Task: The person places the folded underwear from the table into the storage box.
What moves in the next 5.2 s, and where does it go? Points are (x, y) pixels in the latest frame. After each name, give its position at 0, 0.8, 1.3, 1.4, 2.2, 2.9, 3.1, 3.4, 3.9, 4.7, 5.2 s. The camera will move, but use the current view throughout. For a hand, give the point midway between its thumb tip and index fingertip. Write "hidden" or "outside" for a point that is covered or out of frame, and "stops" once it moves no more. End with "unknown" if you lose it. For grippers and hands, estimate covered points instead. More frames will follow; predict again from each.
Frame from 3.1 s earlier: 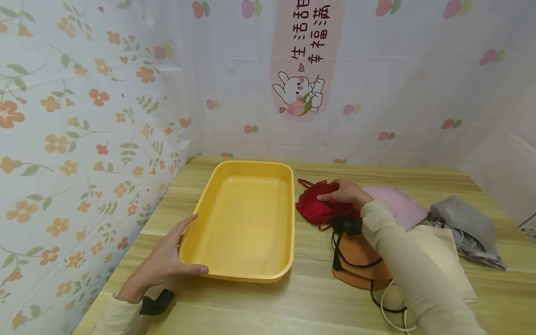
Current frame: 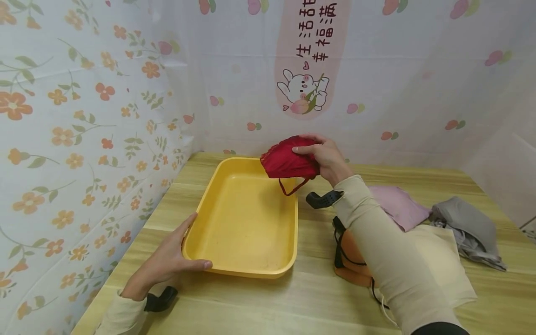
red folded bra: (291, 158) (249, 179) (247, 188) stops
right hand: (298, 141) (260, 166) (259, 179) (258, 180) (265, 182) (271, 166) (280, 166) (301, 185) (348, 223) (360, 240) (362, 244)

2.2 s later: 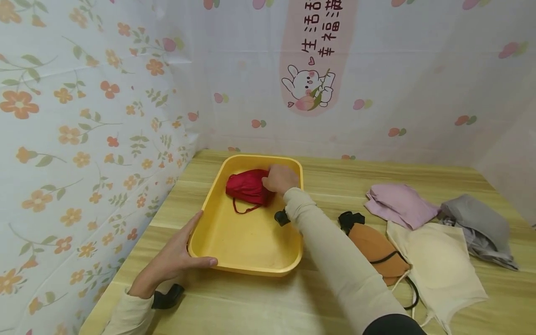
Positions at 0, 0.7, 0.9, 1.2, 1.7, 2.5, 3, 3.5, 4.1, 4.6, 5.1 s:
orange bra with black straps: (375, 251) (375, 251) (375, 251) (375, 251) (375, 251) (375, 251) (369, 253) (368, 252) (371, 250) (365, 237) (347, 211)
right hand: (270, 180) (276, 164) (285, 163) (307, 183) (355, 221) (367, 239) (368, 242) (367, 242) (371, 235) (367, 220) (354, 192)

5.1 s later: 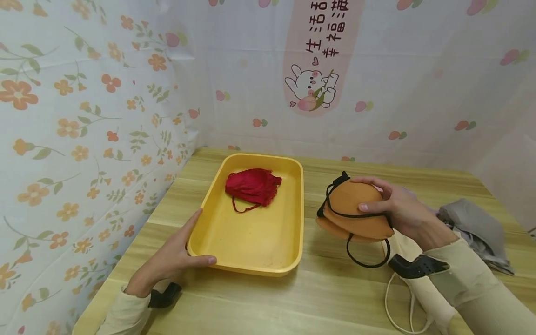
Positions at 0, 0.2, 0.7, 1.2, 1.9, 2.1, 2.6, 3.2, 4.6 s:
orange bra with black straps: (355, 210) (348, 196) (315, 178) (292, 167) (262, 170) (256, 174) (253, 178) (250, 182) (253, 182)
right hand: (356, 193) (351, 178) (323, 163) (304, 154) (277, 160) (270, 163) (264, 170) (260, 177) (295, 175)

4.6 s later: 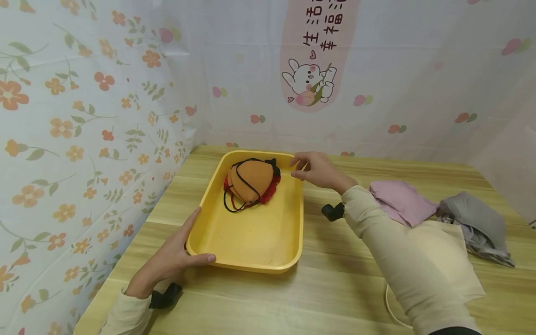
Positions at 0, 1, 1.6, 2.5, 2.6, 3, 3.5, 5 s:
pink folded bra: (402, 202) (402, 202) (402, 202) (402, 202) (397, 203) (391, 203) (393, 204) (364, 192)
right hand: (294, 171) (369, 165) (395, 173) (408, 192) (408, 192) (408, 195) (404, 187) (366, 169)

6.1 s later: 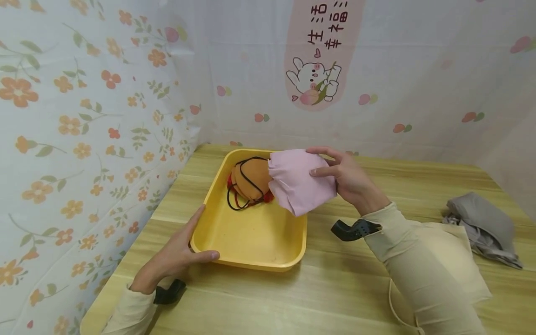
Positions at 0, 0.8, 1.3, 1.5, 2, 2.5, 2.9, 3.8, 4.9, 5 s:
pink folded bra: (301, 181) (257, 193) (246, 211) (245, 222) (239, 232) stops
right hand: (309, 161) (261, 173) (246, 193) (243, 205) (241, 218) (244, 221) (248, 212) (330, 200) (445, 244) (444, 246)

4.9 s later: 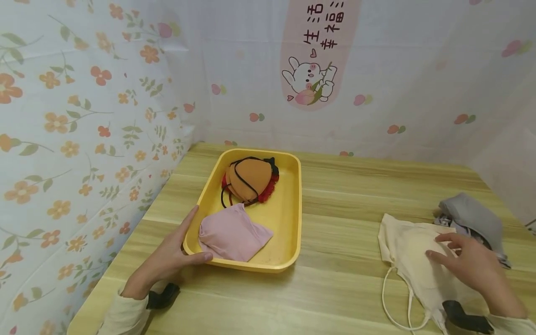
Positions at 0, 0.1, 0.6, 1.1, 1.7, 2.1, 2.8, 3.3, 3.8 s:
cream camisole bra: (427, 261) (427, 261) (428, 261) (429, 260) (434, 261) (436, 253) (434, 232) (421, 218) (403, 201)
right hand: (437, 244) (436, 246) (442, 248) (441, 246) (444, 236) (453, 229) (462, 212) (449, 199) (430, 180)

